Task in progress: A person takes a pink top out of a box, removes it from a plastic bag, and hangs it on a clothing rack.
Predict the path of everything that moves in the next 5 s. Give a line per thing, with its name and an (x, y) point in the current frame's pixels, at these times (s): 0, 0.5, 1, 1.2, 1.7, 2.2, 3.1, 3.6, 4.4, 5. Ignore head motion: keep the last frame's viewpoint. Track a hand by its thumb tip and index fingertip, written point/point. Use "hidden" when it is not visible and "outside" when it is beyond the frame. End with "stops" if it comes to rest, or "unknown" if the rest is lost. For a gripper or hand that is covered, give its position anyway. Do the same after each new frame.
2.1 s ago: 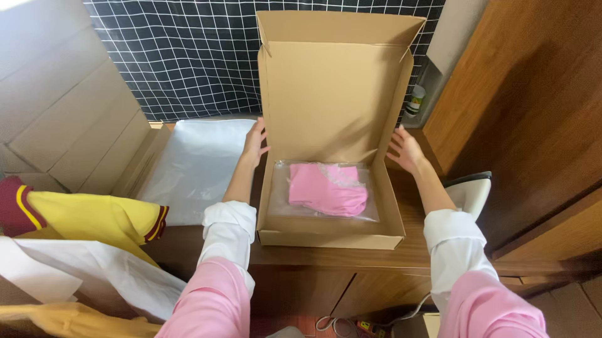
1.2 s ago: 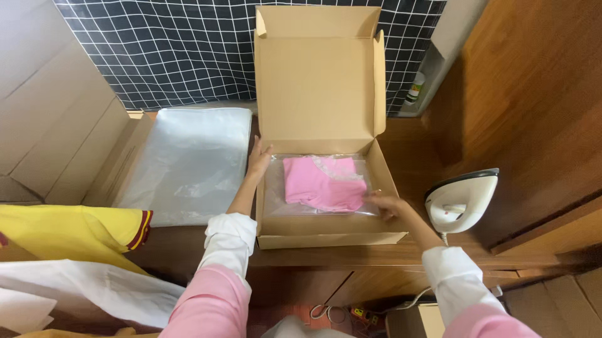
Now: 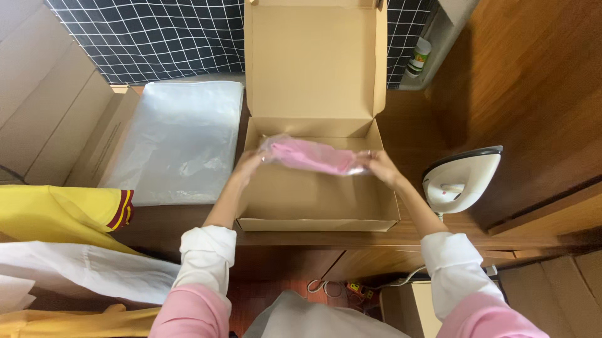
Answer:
pink top with lace trim: (312, 157) (316, 149) (311, 154) (306, 155) (303, 163) (309, 176) stops
clear plastic zip bag: (310, 156) (318, 157) (309, 153) (315, 165) (314, 191) (311, 201) (311, 220) (306, 215) (298, 219) (293, 213)
left hand: (272, 152)/(265, 154) (270, 156)/(257, 120) (220, 127)/(248, 131) (210, 141)/(244, 147) (229, 202)/(239, 195) (223, 232)/(234, 241) (233, 248)/(239, 268) (214, 237)/(204, 259) (231, 242)/(219, 223) (231, 220)/(229, 234)
right hand: (353, 163)/(351, 161) (356, 163)/(363, 144) (375, 147)/(367, 144) (385, 147)/(373, 149) (425, 195)/(361, 164) (279, 233)/(265, 226) (248, 261)/(243, 278) (407, 252)/(408, 263) (313, 242)/(323, 240) (333, 231)/(359, 242)

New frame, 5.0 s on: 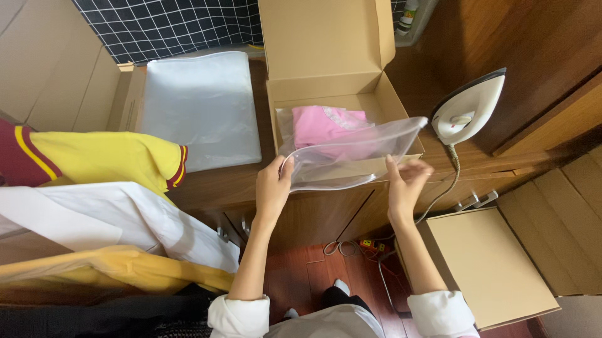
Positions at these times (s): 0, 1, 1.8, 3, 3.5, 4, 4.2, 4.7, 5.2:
pink top with lace trim: (331, 130) (333, 117) (321, 121) (465, 97) (342, 122) (355, 176) (361, 189) (344, 236) (383, 291)
clear plastic zip bag: (343, 150) (335, 133) (342, 151) (295, 135) (297, 127) stops
left hand: (292, 162)/(290, 177) (281, 116)/(288, 124) (272, 97)/(282, 97) (253, 121)/(224, 131) (264, 128)/(243, 122) (348, 152)/(331, 128) (347, 177)/(340, 166) (343, 211)/(334, 234) (418, 319)/outside
right hand: (387, 155)/(410, 162) (335, 126)/(334, 122) (326, 113)/(334, 110) (391, 115)/(390, 97) (365, 132)/(354, 109) (370, 150)/(370, 141) (385, 165)/(381, 154) (419, 196)/(395, 190) (438, 296)/(450, 287)

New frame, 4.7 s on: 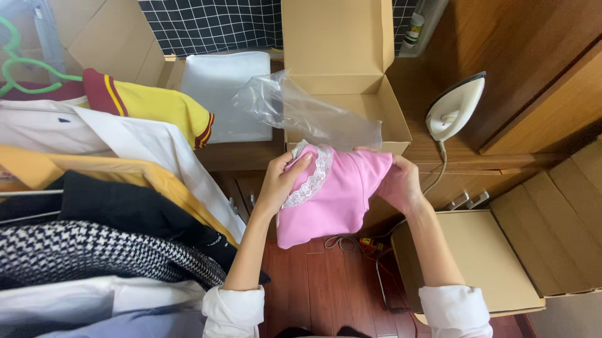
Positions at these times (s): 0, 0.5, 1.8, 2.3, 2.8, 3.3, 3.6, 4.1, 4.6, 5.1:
pink top with lace trim: (327, 192) (363, 248) outside hidden hidden hidden hidden hidden hidden hidden
left hand: (319, 152)/(312, 170) (363, 227)/(352, 246) outside unknown
right hand: (384, 156)/(368, 153) (388, 227)/(398, 221) outside outside unknown

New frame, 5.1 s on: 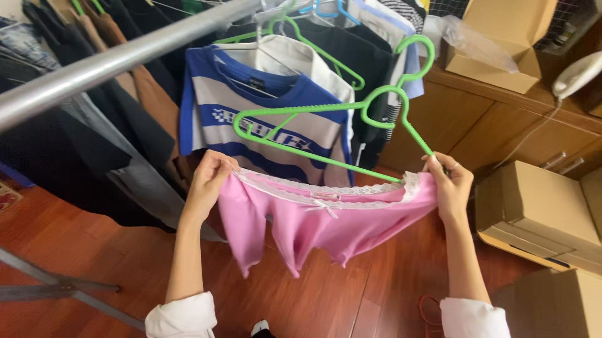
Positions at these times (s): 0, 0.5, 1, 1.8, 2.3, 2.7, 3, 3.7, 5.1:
pink top with lace trim: (325, 221) (406, 263) (424, 272) (432, 283) (420, 290) (407, 269) (392, 264) (388, 270) (272, 171)
green plastic hanger: (353, 131) (415, 172) (423, 180) (413, 206) (390, 199) (333, 178) (334, 195) (357, 209) (271, 109)
left hand: (230, 162)/(231, 168) (309, 188)/(308, 192) (321, 191)/(318, 196) (331, 201)/(328, 205) (360, 210)/(356, 197) (310, 198)/(308, 197) (304, 206)/(303, 206) (316, 211)/(319, 205) (202, 122)/(202, 118)
right hand: (429, 160)/(424, 158) (515, 203)/(511, 200) (528, 215)/(523, 213) (520, 223)/(519, 220) (494, 220)/(491, 218) (511, 236)/(512, 209) (490, 222)/(490, 219) (482, 227)/(480, 221) (339, 136)/(341, 141)

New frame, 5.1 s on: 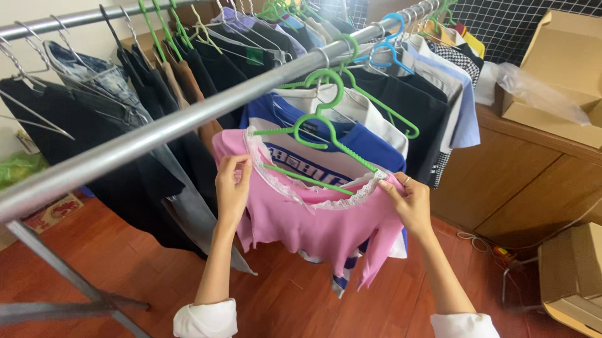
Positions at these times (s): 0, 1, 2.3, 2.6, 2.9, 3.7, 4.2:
pink top with lace trim: (312, 216) (298, 198) hidden hidden hidden hidden hidden
clear plastic zip bag: (538, 92) (538, 92) (538, 92) (538, 92) (538, 92) (554, 86) (549, 78)
green plastic hanger: (315, 152) (278, 134) hidden hidden hidden hidden hidden
left hand: (250, 162)/(251, 158) (289, 145)/(294, 145) (542, 101)/(543, 106) (553, 98)/(556, 102) (564, 88)/(565, 92) (568, 81)/(568, 93) outside/(596, 87)
right hand: (383, 185)/(385, 190) (409, 178)/(400, 178) outside outside outside (592, 97)/(585, 101) (578, 97)/(575, 100)

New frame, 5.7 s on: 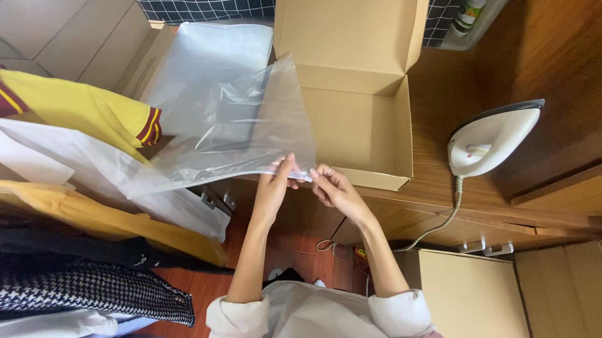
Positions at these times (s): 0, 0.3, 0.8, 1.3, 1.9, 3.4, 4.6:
clear plastic zip bag: (240, 131) (242, 134) (245, 130) (271, 127) (271, 136) (299, 209) (229, 93)
left hand: (293, 159)/(300, 172) (322, 171)/(321, 171) (289, 158)/(288, 171) (178, 162)/(185, 180) (163, 175)/(183, 180) (214, 132)/(221, 134) (178, 56)/(179, 60)
right hand: (314, 173)/(316, 185) (314, 171)/(315, 185) (319, 167)/(324, 177) (383, 157)/(382, 177) (354, 169)/(354, 162) (417, 143)/(401, 144) (272, 30)/(280, 10)

